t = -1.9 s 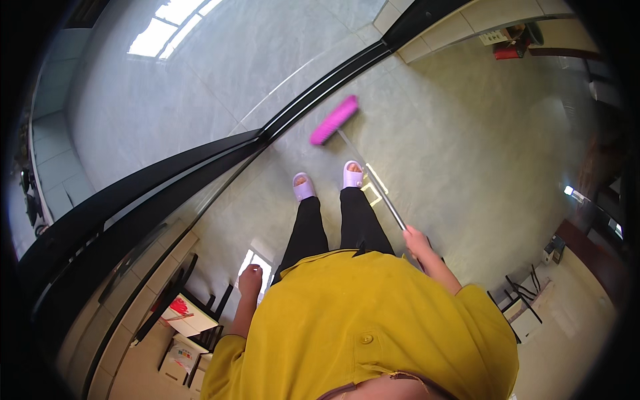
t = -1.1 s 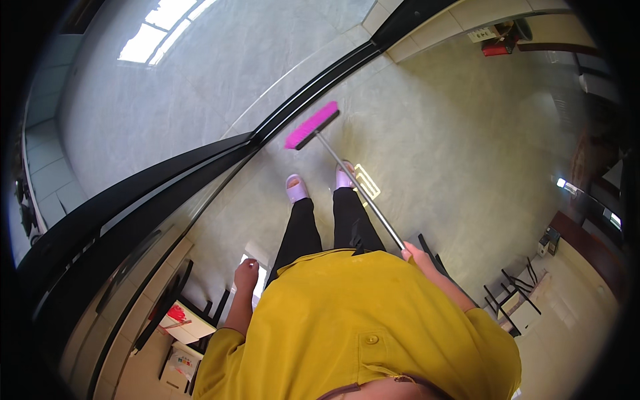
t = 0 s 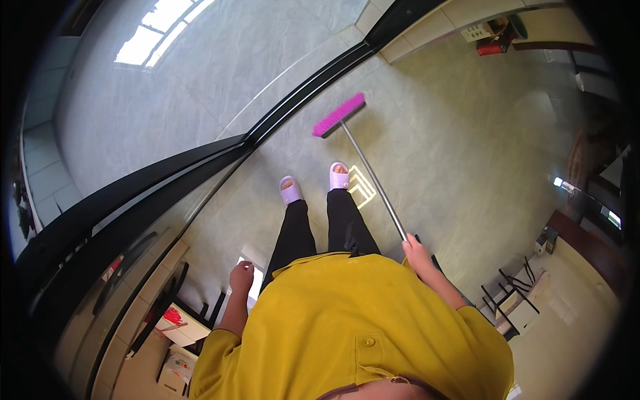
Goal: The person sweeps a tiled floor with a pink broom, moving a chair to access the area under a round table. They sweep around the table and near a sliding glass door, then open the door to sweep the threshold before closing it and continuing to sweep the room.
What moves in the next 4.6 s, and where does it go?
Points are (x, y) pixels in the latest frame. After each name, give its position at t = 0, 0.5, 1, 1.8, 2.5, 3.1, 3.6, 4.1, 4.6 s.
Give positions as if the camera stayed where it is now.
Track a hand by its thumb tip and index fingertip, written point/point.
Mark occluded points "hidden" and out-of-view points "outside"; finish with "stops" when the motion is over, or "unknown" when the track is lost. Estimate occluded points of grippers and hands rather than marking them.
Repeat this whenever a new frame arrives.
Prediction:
pink broom with metal handle: (339, 116) (356, 108) (354, 66) (308, 129) (370, 80) (457, 120) (449, 102) (478, 133) (483, 159)
left hand: (250, 265)/(249, 263) (248, 267)/(246, 266) (246, 263)/(244, 262) (247, 258)/(246, 257) (260, 233)/(256, 232) (259, 195)/(255, 195) (269, 192)/(266, 191) (350, 173)/(342, 170) (364, 175)/(355, 172)
right hand: (402, 240)/(403, 232) (410, 217)/(410, 214) (412, 173)/(409, 177) (408, 219)/(407, 212) (425, 199)/(424, 191) (460, 226)/(461, 222) (468, 204)/(464, 201) (473, 246)/(475, 238) (494, 242)/(492, 239)

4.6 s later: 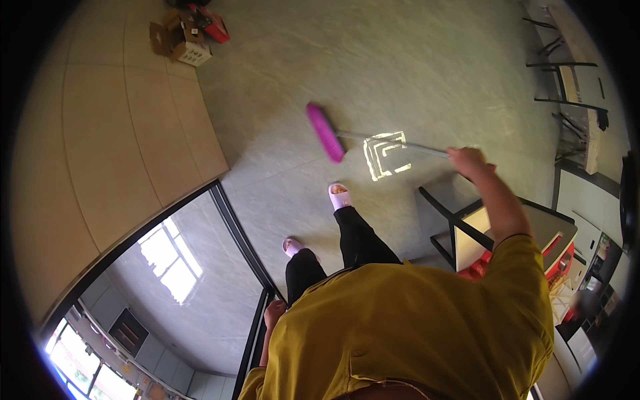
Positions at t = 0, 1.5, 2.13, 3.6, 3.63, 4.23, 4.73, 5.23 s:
pink broom with metal handle: (326, 133) (302, 15) (268, 11) (386, 24) (390, 11) outside (459, 28) outside
left hand: (281, 304)/(280, 301) (227, 223)/(231, 225) (234, 188)/(237, 193) (218, 8)/(218, 10) (218, 8)/(218, 10) outside/(227, 1) outside outside
right hand: (452, 157)/(449, 152) (417, 71)/(417, 67) (382, 41)/(382, 43) (341, 32)/(346, 46) (342, 21)/(347, 39) (395, 29)/(408, 42) (416, 23)/(421, 33) outside

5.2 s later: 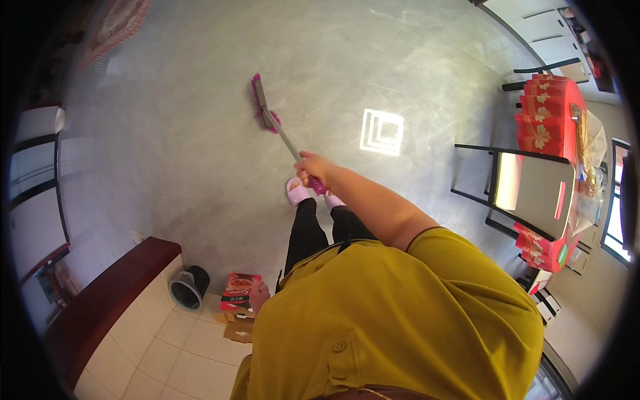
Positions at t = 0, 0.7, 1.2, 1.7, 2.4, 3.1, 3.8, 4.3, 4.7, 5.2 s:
pink broom with metal handle: (264, 103) (373, 94) (221, 75) (397, 31) (186, 48) (221, 0) outside (115, 66) outside outside
left hand: (264, 285)/(263, 283) (258, 278)/(255, 276) (249, 272)/(247, 269) (265, 239)/(261, 239) (260, 190)/(260, 193) unknown
right hand: (295, 167)/(302, 153) (373, 150)/(375, 142) (279, 139)/(285, 125) (397, 70)/(400, 70) (265, 50)/(266, 48) (270, 14)/(270, 9) outside (162, 21)/(163, 29) outside outside

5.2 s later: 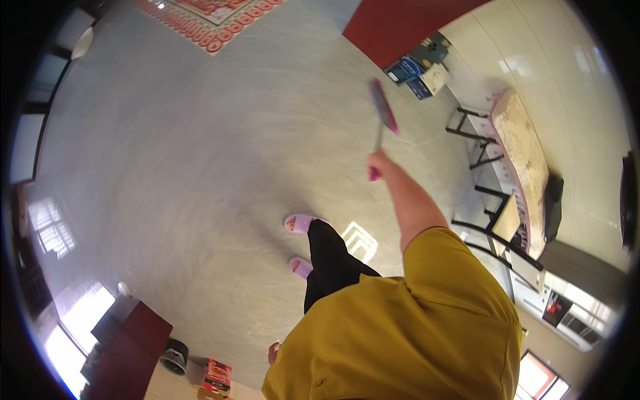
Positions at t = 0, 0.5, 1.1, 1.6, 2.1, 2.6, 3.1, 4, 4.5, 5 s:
pink broom with metal handle: (384, 106) (198, 189) (241, 105) (186, 295) (265, 352) (289, 332) (178, 290) (174, 269) (219, 276) (150, 265)
left hand: (281, 340)/(277, 337) (288, 340)/(283, 337) (326, 342)/(323, 341) (357, 337)/(355, 336) (398, 312)/(397, 310) (408, 288)/(408, 286) (375, 307)/(375, 306) (371, 311)/(371, 310) (355, 311)/(355, 310) (365, 313)/(367, 312)
right hand: (367, 163)/(367, 161) (285, 255)/(271, 235) (284, 150)/(283, 131) (266, 265)/(252, 252) (271, 281)/(266, 271) (244, 275)/(243, 265) (146, 223)/(144, 213) (128, 200)/(126, 192) (151, 174)/(149, 173) (114, 198)/(111, 188)

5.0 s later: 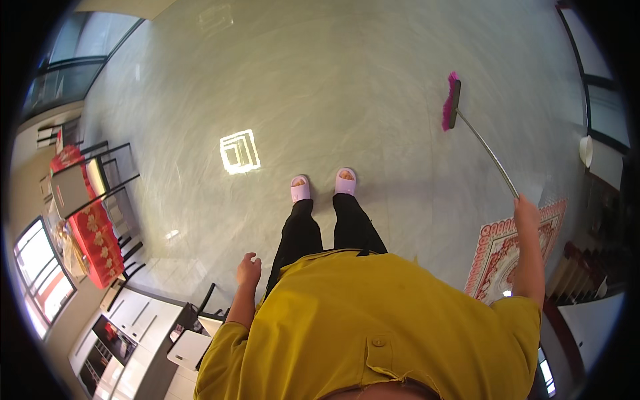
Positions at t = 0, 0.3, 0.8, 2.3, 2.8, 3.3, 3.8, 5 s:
pink broom with metal handle: (452, 102) (307, 97) (289, 75) outside outside outside outside outside
left hand: (258, 260)/(253, 255) (259, 266)/(255, 261) (240, 252)/(238, 250) (226, 129)/(224, 135) (178, 113)/(178, 118) (189, 56)/(188, 63) (185, 50)/(185, 58) (167, 37)/(168, 43)
right hand: (517, 200)/(520, 201) (444, 184)/(445, 173) (408, 147)/(409, 143) (439, 84)/(442, 80) (364, 25)/(370, 29) outside outside outside

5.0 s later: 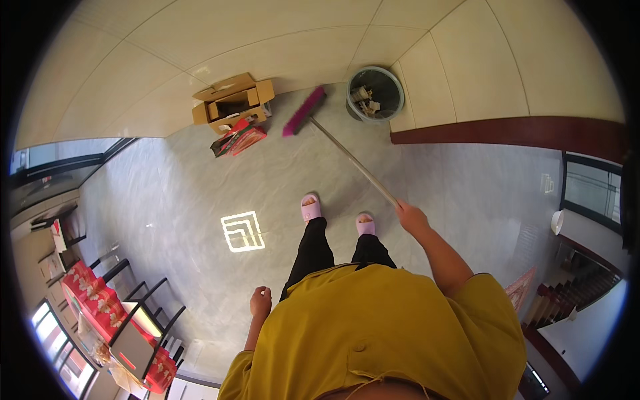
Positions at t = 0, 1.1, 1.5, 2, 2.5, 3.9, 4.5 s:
pink broom with metal handle: (305, 111) (371, 133) (348, 144) (356, 130) (381, 92) (381, 101) (351, 147)
dark round trash bin with liner: (375, 95) (371, 92) (339, 94) (333, 96) (311, 99) stops
left hand: (267, 289)/(266, 289) (267, 277)/(263, 276) (268, 273)/(265, 272) (269, 273)/(265, 271) (270, 274)/(266, 273) (263, 270)/(259, 270) (266, 264)/(263, 264)
right hand: (398, 208)/(399, 204) (450, 232)/(451, 223) (438, 249)/(440, 238) (435, 231)/(437, 221) (435, 205)/(437, 199) (410, 212)/(408, 214) (402, 276)/(404, 269)

